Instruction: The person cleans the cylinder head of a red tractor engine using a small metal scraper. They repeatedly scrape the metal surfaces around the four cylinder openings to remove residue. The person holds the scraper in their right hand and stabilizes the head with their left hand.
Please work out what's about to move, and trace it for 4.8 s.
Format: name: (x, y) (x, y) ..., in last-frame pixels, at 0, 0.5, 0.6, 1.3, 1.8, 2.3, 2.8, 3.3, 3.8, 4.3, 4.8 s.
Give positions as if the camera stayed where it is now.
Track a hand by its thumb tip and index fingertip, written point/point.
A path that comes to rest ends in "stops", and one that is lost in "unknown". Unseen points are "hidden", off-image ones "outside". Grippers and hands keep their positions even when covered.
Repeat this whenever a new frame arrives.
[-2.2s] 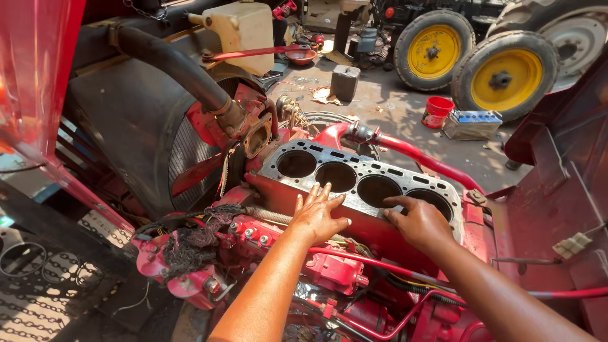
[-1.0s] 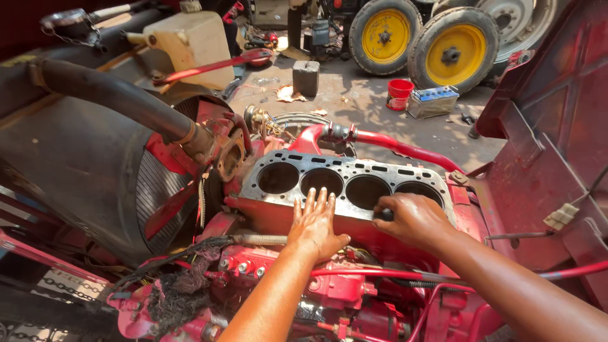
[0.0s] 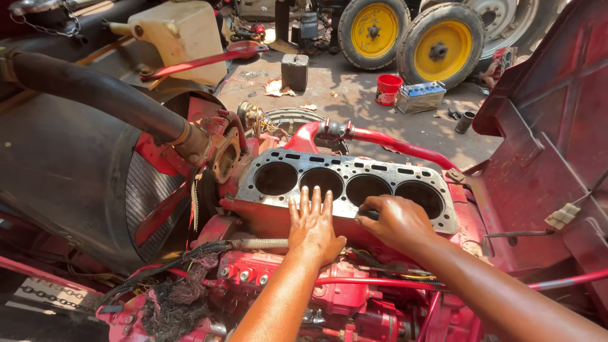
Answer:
small dark metal scraper: (369, 215) (360, 205) (365, 208) (363, 212) (351, 208) (358, 207) (390, 221) (385, 219) (369, 213) (383, 216) (361, 212)
left hand: (344, 241)/(327, 189) (344, 239)/(328, 188) (344, 238)/(329, 187) (344, 229)/(329, 193) (338, 221)/(328, 199) (337, 219)/(329, 199) (339, 218)/(329, 196) (337, 217)/(328, 195) (342, 218)/(332, 197) stops
right hand: (356, 219)/(361, 209) (356, 215)/(362, 207) (357, 214)/(362, 206) (351, 217)/(356, 207) (344, 213)/(351, 201) (350, 217)/(354, 206) (382, 230)/(384, 221) (371, 225)/(372, 215) (369, 226)/(372, 217) (370, 224)/(372, 214) (359, 223)/(362, 211)

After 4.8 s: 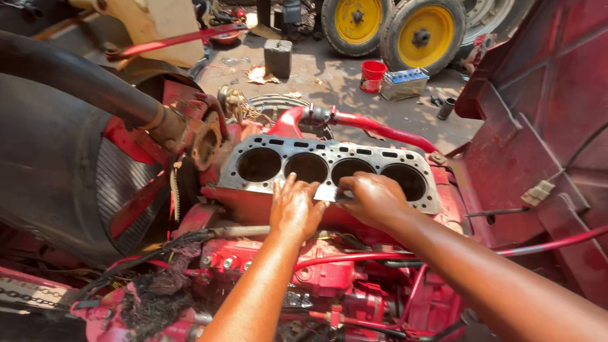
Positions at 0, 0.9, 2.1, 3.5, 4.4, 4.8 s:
small dark metal scraper: (345, 195) (367, 202) (393, 210) (431, 187) (423, 208) (423, 206)
right hand: (343, 205)/(346, 194) (365, 213)/(367, 202) (380, 220)/(383, 209) (423, 188)/(429, 189) (428, 217)/(434, 208) (423, 213)/(429, 207)

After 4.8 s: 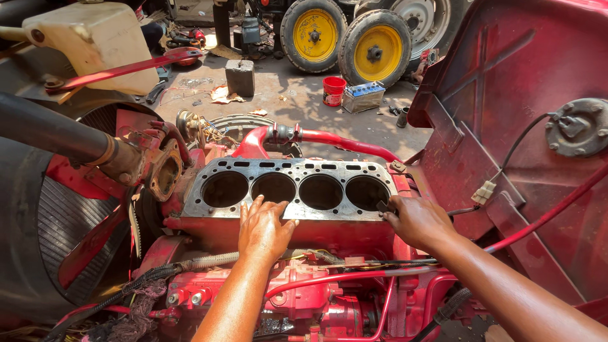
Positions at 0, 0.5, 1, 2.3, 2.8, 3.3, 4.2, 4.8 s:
small dark metal scraper: (386, 207) (382, 205) (385, 210) (382, 209) (382, 195) (366, 194) (351, 150) (349, 182)
left hand: (296, 221)/(285, 202) (296, 223)/(285, 203) (297, 224)/(286, 205) (296, 221)/(286, 203) (299, 220)/(289, 203) (307, 219)/(293, 197) (346, 189)/(334, 169) (340, 221)/(331, 199)
right hand: (386, 215)/(391, 208) (384, 214)/(389, 207) (387, 217)/(393, 212) (384, 210)/(389, 205) (388, 203)/(391, 198) (368, 195)/(371, 188) (348, 164)/(347, 161) (349, 194)/(359, 188)

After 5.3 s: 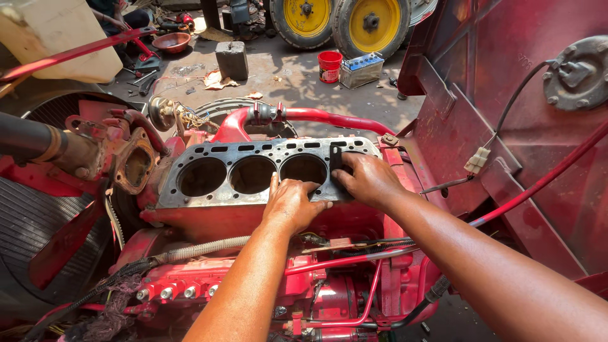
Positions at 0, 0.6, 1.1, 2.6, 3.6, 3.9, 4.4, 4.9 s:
small dark metal scraper: (335, 160) (333, 160) (325, 164) (325, 182) (329, 169) (329, 172) (327, 168) (334, 180)
left hand: (330, 205)/(317, 187) (327, 205)/(315, 186) (322, 206)/(307, 184) (316, 200)/(305, 187) (313, 197)/(303, 180) (310, 200)/(300, 186) (315, 196)/(305, 182) (321, 198)/(306, 186)
right hand: (336, 175)/(342, 168) (327, 174)/(338, 172) (325, 183)/(334, 176) (331, 185)/(329, 176) (328, 176)/(330, 169) (331, 181)/(331, 174) (337, 184)/(332, 173) (336, 188)/(337, 181)

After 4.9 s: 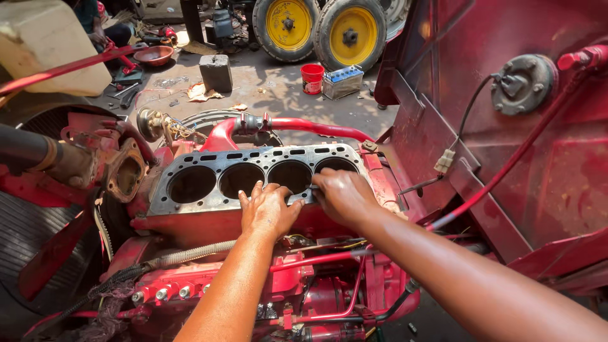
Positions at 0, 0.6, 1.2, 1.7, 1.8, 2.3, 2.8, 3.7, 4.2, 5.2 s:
small dark metal scraper: (315, 187) (317, 177) (314, 180) (300, 192) (302, 188) (303, 179) (351, 151) (360, 149) (356, 155) (374, 172)
left hand: (304, 204)/(290, 194) (303, 205)/(290, 193) (300, 206)/(286, 196) (293, 210)/(284, 195) (292, 206)/(283, 193) (298, 198)/(291, 191) (338, 181)/(321, 160) (341, 194)/(319, 170) (335, 194)/(316, 175) (349, 197)/(336, 168)
right hand: (318, 194)/(319, 187) (314, 188)/(319, 182) (315, 189)/(316, 181) (305, 198)/(308, 191) (306, 198)/(306, 189) (308, 193)/(309, 184) (351, 154)/(352, 141) (362, 160)/(362, 154) (360, 167)/(362, 159) (372, 184)/(376, 174)

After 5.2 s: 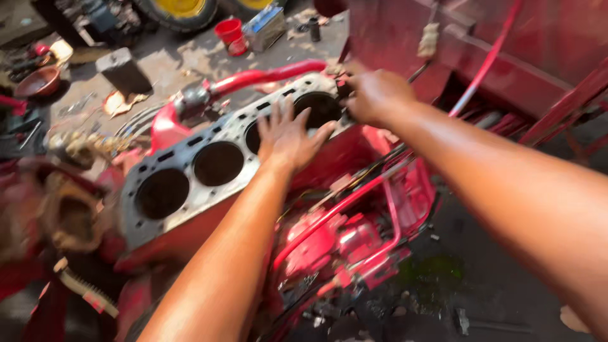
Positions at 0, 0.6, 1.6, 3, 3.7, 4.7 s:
small dark metal scraper: (346, 92) (362, 86) (367, 89) (328, 96) (346, 96) (323, 104)
left hand: (332, 129)/(304, 107) (329, 128)/(301, 102) (328, 124)/(309, 110) (321, 149)/(300, 103) (321, 153)/(282, 105) (319, 155)/(297, 123)
right hand: (349, 105)/(348, 94) (360, 107)/(373, 98) (352, 113)/(361, 100) (326, 117)/(330, 105) (333, 122)/(342, 112) (320, 125)/(327, 119)

